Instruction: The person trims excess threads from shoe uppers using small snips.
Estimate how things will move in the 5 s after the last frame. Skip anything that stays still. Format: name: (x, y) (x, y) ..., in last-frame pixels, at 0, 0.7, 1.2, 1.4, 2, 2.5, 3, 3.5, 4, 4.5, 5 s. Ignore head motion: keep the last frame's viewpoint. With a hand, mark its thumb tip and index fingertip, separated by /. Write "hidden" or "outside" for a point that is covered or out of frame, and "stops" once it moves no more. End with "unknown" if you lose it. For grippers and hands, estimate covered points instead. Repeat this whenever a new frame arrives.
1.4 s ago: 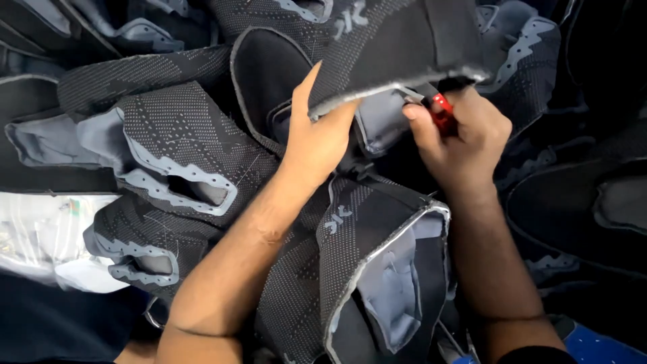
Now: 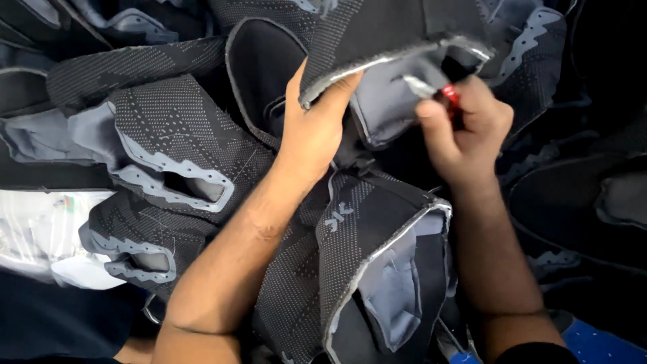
black and grey knit shoe upper: (394, 51) (401, 51) (417, 56) (367, 52) (424, 48) (282, 48) (291, 47) (269, 48) (299, 50) (310, 55) (282, 46)
red-handled thread snips: (442, 96) (441, 89) hidden hidden hidden (534, 75) (422, 87) (433, 84) (426, 86) (432, 87) (477, 61)
left hand: (356, 70)/(362, 57) (365, 82)/(358, 57) (387, 112)/(369, 40) (338, 83)/(343, 52) (356, 59)/(402, 66) (334, 70)/(306, 31) (341, 67)/(314, 36) (326, 60)/(296, 34) (350, 69)/(330, 16) (368, 83)/(344, 14) (338, 58)/(311, 4)
right hand: (434, 100)/(450, 111) (427, 96)/(450, 105) (437, 98)/(428, 97) (497, 106)/(471, 109) (452, 90)/(453, 90) (530, 58)/(492, 54) (396, 97)/(424, 97) (418, 89)/(433, 99) (403, 93)/(429, 98) (407, 94)/(435, 102) (484, 80)/(476, 83)

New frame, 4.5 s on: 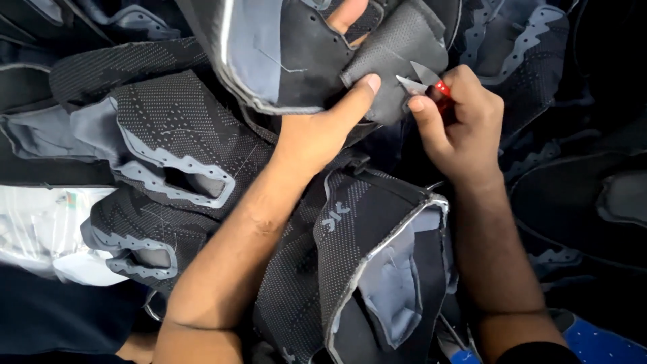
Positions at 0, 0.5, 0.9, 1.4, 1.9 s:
black and grey knit shoe upper: (315, 56) (288, 47) (314, 54) (300, 48) (357, 58)
red-handled thread snips: (436, 89) (482, 63) (434, 87) (512, 65) (480, 80)
left hand: (372, 84)/(349, 15) (343, 59)/(317, 6) (368, 74)/(343, 16) (352, 67)/(331, 15) (378, 84)/(363, 19)
right hand: (411, 95)/(439, 104) (488, 82)/(480, 85) (412, 92)/(439, 103) (526, 77)/(486, 86) (450, 86)/(466, 45)

